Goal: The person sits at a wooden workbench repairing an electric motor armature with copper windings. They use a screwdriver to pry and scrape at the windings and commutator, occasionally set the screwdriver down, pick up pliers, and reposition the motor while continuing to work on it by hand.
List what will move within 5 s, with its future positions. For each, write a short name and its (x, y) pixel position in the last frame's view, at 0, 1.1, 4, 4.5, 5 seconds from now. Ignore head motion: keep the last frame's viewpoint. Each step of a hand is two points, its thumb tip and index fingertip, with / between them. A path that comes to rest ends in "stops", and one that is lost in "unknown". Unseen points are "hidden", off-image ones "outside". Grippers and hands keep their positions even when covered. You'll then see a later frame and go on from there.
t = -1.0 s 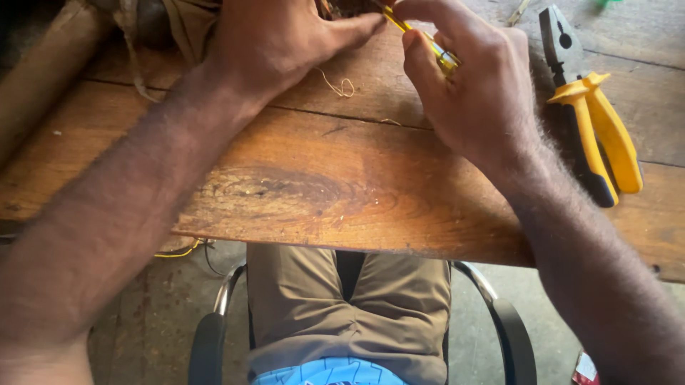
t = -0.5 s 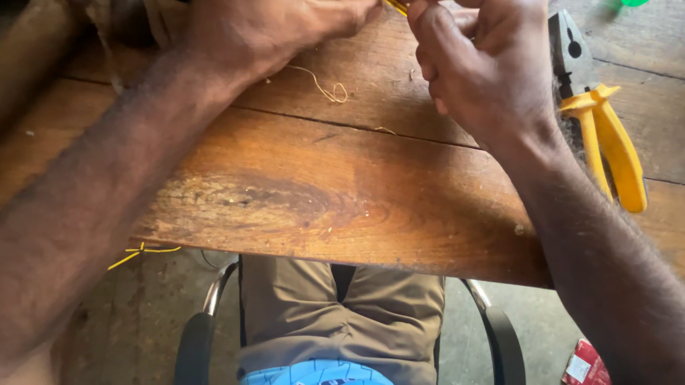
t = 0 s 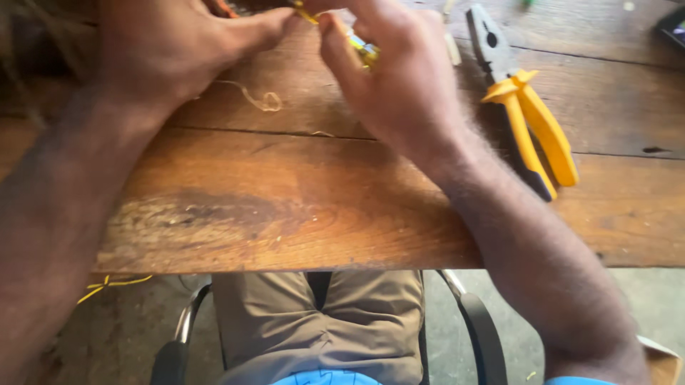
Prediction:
yellow-handled screwdriver: (347, 37) (340, 41) (357, 27) (351, 42) hidden
right hand: (324, 23)/outside (316, 32)/(311, 4) (345, 23)/(333, 4) (328, 42)/(320, 17) (325, 36)/(294, 1)

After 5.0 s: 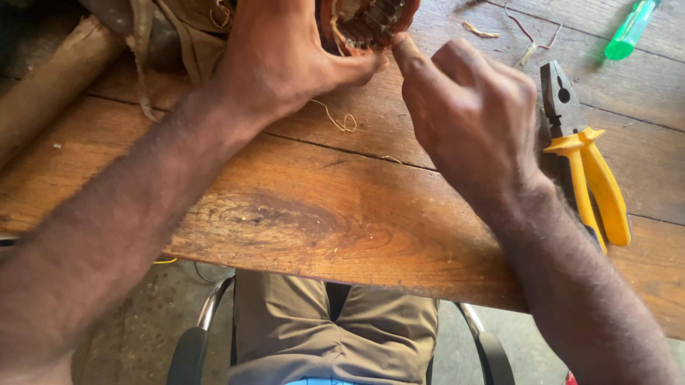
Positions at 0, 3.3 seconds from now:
left hand: (376, 62)/outside (386, 70)/(364, 2)

